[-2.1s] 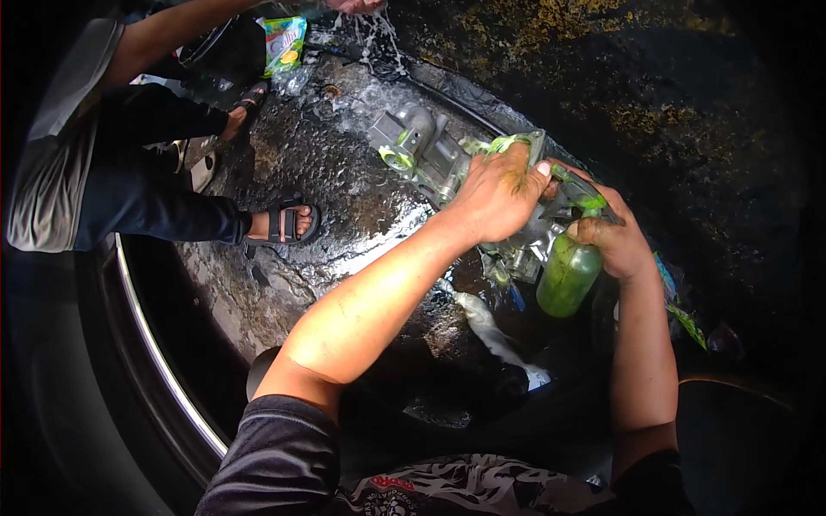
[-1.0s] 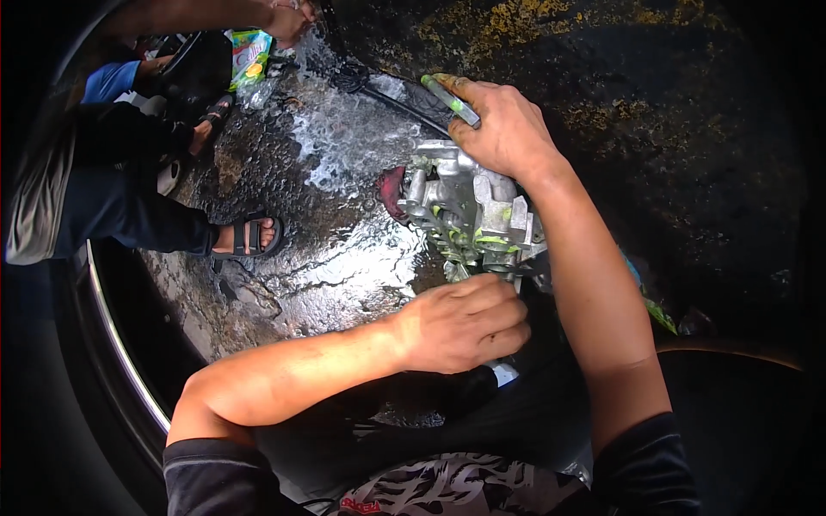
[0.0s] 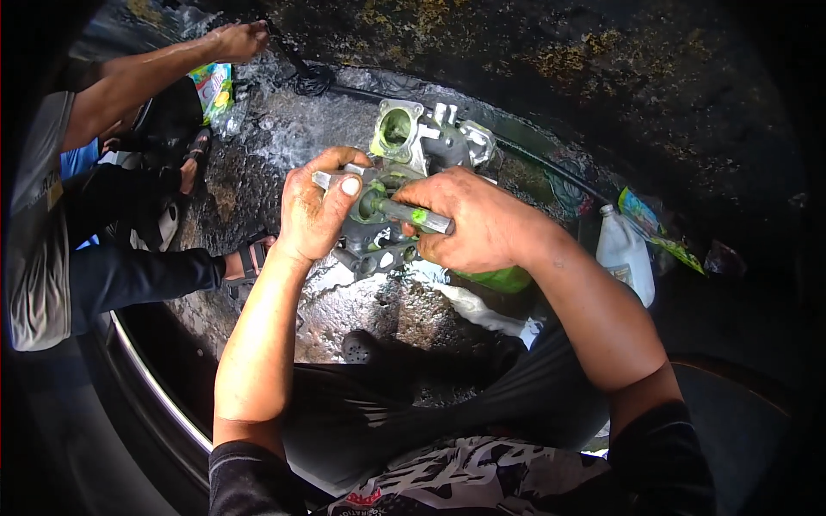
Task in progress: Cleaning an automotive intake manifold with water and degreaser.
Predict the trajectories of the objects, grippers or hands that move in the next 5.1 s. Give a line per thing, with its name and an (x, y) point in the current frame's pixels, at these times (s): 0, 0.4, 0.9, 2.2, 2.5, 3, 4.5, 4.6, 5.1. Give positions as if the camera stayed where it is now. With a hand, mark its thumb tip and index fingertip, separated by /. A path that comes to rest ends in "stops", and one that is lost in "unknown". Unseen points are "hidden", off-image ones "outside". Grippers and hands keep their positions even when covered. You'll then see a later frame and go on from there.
silver metal intake manifold: (400, 187) (409, 184) (423, 189) (404, 195) (408, 189) (402, 191) (405, 193) (405, 194) (377, 199)
green spray bottle: (478, 258) (483, 279) (484, 286) (486, 272) (487, 271) (506, 268) (510, 259) (512, 263) (499, 248)
left hand: (360, 181)/(363, 165) (368, 191)/(358, 176) (399, 224)/(377, 186) (319, 207)/(333, 180) (322, 202)/(336, 175) (306, 200)/(317, 172) (301, 196)/(310, 170) (301, 194)/(311, 168) (284, 207)/(288, 191)
right hand: (428, 239)/(407, 220) (432, 247)/(423, 230) (434, 255)/(432, 240) (445, 245)/(440, 233) (448, 241)/(443, 227) (474, 236)/(472, 224) (487, 230)/(487, 224) (484, 227)/(483, 222) (469, 215)/(471, 210)

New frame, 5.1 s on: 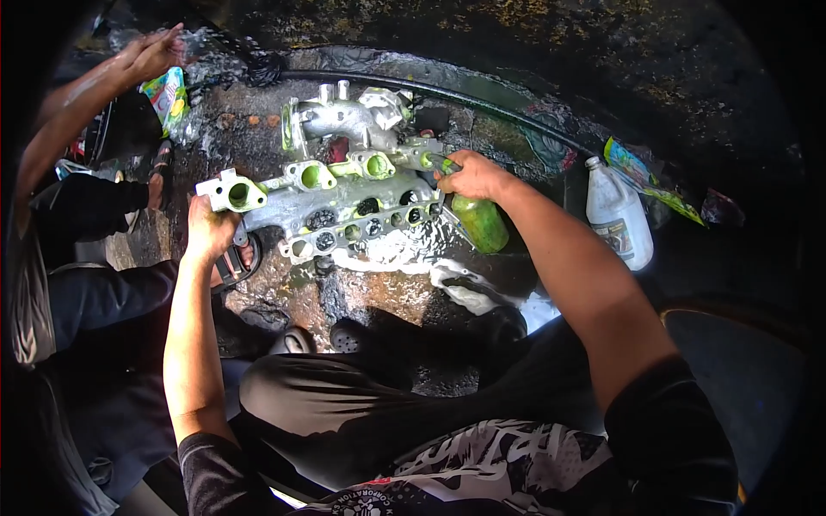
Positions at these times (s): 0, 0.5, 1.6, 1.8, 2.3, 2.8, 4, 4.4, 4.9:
silver metal intake manifold: (336, 181) (330, 193) (353, 213) (349, 216) (354, 207) (356, 208) (365, 206) stops
green spray bottle: (476, 215) (444, 211) (431, 286) (424, 289) (421, 287) (404, 307) (461, 266) (463, 263) (484, 240)
left hand: (239, 207)/(240, 189) (256, 213)/(251, 206) (292, 249)/(288, 241) (295, 274)/(290, 270) (328, 260)/(335, 258) (339, 266)/(343, 262) (365, 243)/(337, 268) (375, 249)/(341, 267) (360, 258)/(333, 271)
right hand: (438, 184)/(441, 177) (415, 181)/(421, 171) (396, 268)/(402, 256) (389, 269)/(396, 259) (387, 267)/(393, 259) (371, 295)/(374, 277) (430, 240)/(439, 227) (432, 238)/(439, 227) (449, 204)/(460, 193)

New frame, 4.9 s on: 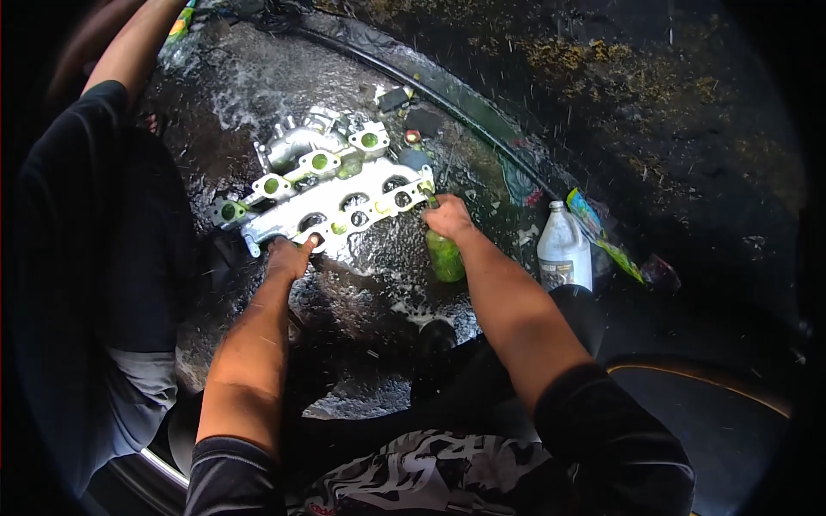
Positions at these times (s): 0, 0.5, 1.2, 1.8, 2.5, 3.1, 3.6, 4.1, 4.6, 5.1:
silver metal intake manifold: (329, 184) (330, 185) (334, 187) (359, 207) (358, 206) (358, 205) (352, 202) (346, 202) (355, 206) (353, 205)
green spray bottle: (443, 250) (447, 250) (444, 250) (514, 157) (509, 162) stops
left hand: (313, 237)/(279, 244) (295, 218)/(277, 202) (312, 182)/(295, 178) (335, 202)/(314, 196) (335, 201)/(315, 198) (335, 199)/(317, 197) (328, 196)/(310, 193) stops
right hand: (418, 208)/(428, 200) (428, 210)/(435, 208) (423, 216)/(427, 214) (508, 146)/(520, 140) (455, 157)/(467, 166) (469, 173)/(469, 174) (486, 248)/(478, 260) (474, 245)/(464, 260) (476, 256)/(481, 260) (472, 263)/(477, 264)

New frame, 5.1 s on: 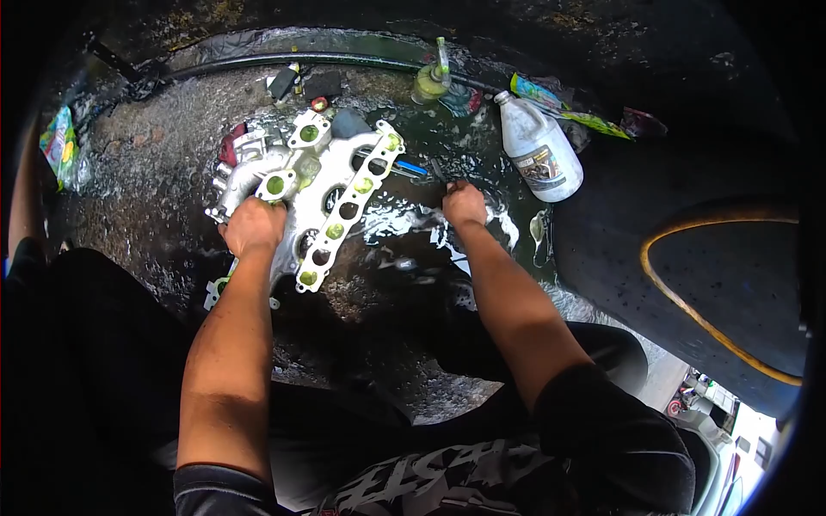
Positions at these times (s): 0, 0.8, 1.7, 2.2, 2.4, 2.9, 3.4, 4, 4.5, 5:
small thin cleaning brush: (448, 186) (406, 148) (401, 140) (410, 141) (415, 140) (415, 138) (411, 135) (402, 129) (395, 127) (402, 120)
right hand: (455, 192)/(461, 190) (430, 150)/(428, 146) (415, 146)/(417, 140) (415, 140)/(425, 137) (420, 140)/(425, 137) (427, 136)/(426, 131) (433, 134)/(427, 131) (434, 130)/(420, 132) (423, 128)/(423, 129) (429, 125)/(429, 128)

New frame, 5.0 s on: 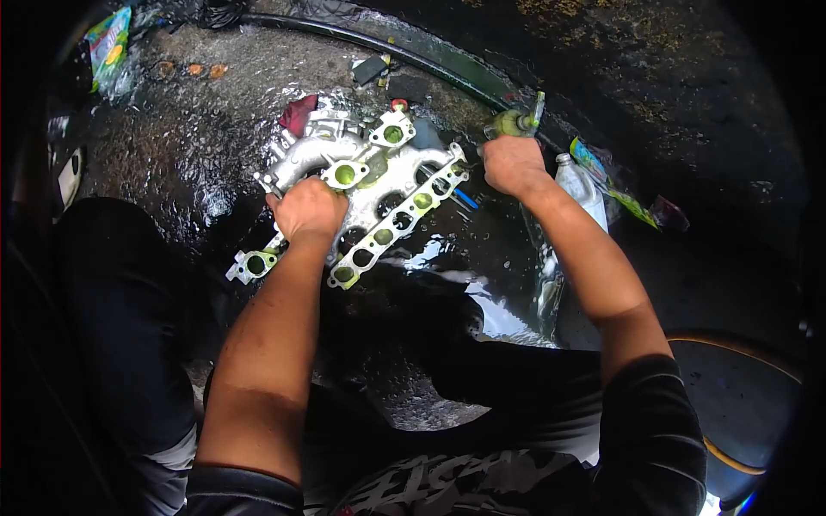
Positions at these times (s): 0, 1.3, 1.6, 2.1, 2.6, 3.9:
small thin cleaning brush: (471, 151) (470, 163) (469, 169) (467, 171) (463, 162) (434, 206)
right hand: (496, 165)/(493, 166) (491, 173)/(487, 174) (483, 177)/(480, 173) (482, 184)/(479, 177) (478, 174)/(474, 171) (434, 208)/(440, 199)

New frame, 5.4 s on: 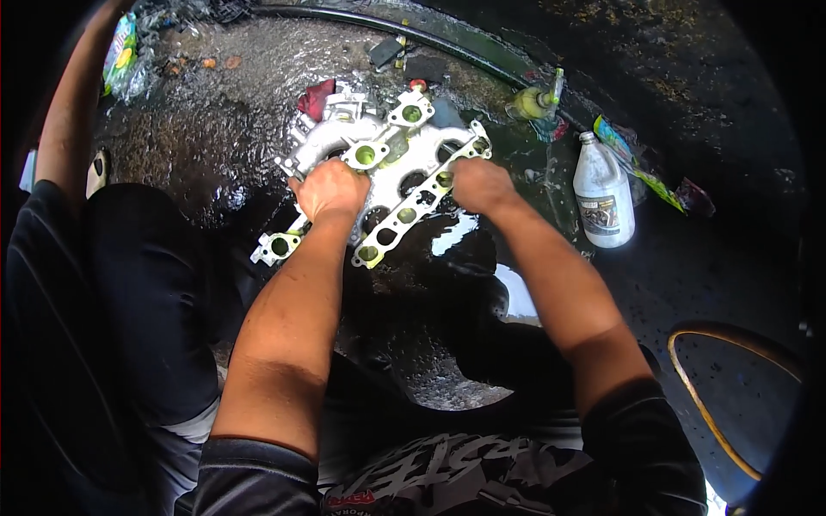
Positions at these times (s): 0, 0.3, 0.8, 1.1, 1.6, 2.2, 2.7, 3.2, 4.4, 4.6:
silver metal intake manifold: (381, 174) (383, 177) (375, 177) (376, 174) (371, 178) (370, 178) (370, 178) (372, 182) (367, 188) (359, 193)
small thin cleaning brush: (448, 174) (452, 173) (458, 170) (457, 171) (446, 171) (456, 166) (457, 171) (427, 218) (418, 223) (414, 221)
left hand: (355, 178)/(338, 178) (355, 180)/(338, 180) (349, 180)/(333, 181) (351, 179)/(333, 180) (346, 177)/(338, 178) (354, 175)/(340, 172) (350, 177)/(338, 172) (361, 157)/(340, 155) (343, 147)/(328, 136) (349, 148)/(325, 133)
right hand: (463, 185)/(460, 185) (458, 189)/(459, 188) (453, 198)/(457, 185) (451, 193)/(454, 182) (463, 178)/(463, 177) (462, 194)/(465, 179) (467, 188)/(476, 185) (450, 231)/(449, 223) (426, 229)/(420, 226) (440, 219)/(434, 212)

